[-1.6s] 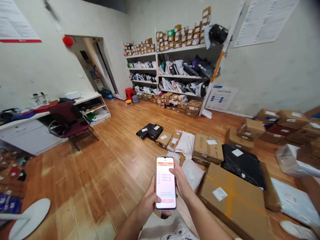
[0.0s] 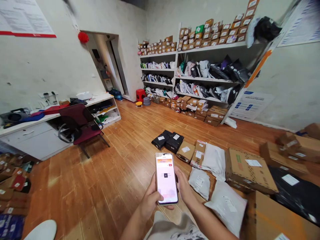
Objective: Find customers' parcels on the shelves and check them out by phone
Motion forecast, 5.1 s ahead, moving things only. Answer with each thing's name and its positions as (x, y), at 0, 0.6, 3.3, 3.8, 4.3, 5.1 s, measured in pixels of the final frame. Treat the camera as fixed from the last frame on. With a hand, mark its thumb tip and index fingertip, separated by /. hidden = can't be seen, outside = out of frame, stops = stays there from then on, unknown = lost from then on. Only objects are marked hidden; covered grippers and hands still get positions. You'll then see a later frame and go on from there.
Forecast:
smartphone: (166, 179) (166, 176) hidden outside outside outside

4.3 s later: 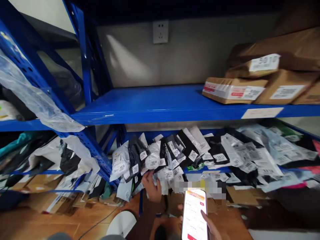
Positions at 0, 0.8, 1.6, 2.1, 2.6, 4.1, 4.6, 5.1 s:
smartphone: outside (135, 170) (198, 174) (263, 237) outside outside outside outside
small dark gray mailer with yellow-marked label: hidden hidden (170, 171) (224, 233) outside outside outside outside
left hand: (156, 177)/(153, 169) (125, 161)/(117, 156) (134, 166)/(133, 166) outside/(203, 228) outside outside outside outside

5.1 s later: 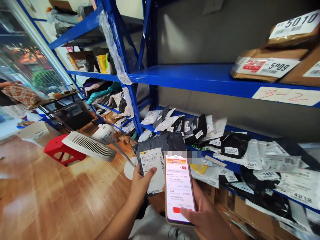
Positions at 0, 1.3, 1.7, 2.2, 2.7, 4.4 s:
smartphone: (179, 189) (177, 190) (180, 193) (165, 196) (115, 218) hidden
small dark gray mailer with yellow-marked label: (158, 161) (155, 163) (157, 165) (143, 182) (95, 206) outside
left hand: (156, 167)/(150, 163) (152, 164)/(149, 162) (155, 167)/(149, 164) (139, 189)/(146, 187) (91, 206)/(100, 225) outside
right hand: (182, 209)/(175, 171) (178, 213)/(174, 173) (182, 216)/(174, 176) (170, 204)/(161, 181) (123, 202)/(118, 194) unknown

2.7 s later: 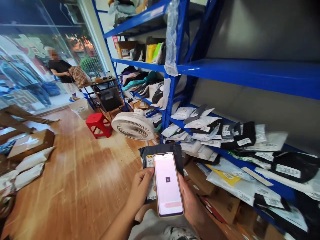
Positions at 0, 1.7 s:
small dark gray mailer with yellow-marked label: (154, 168) (9, 193)
left hand: (155, 167)/(157, 184) (5, 191)/(17, 203)

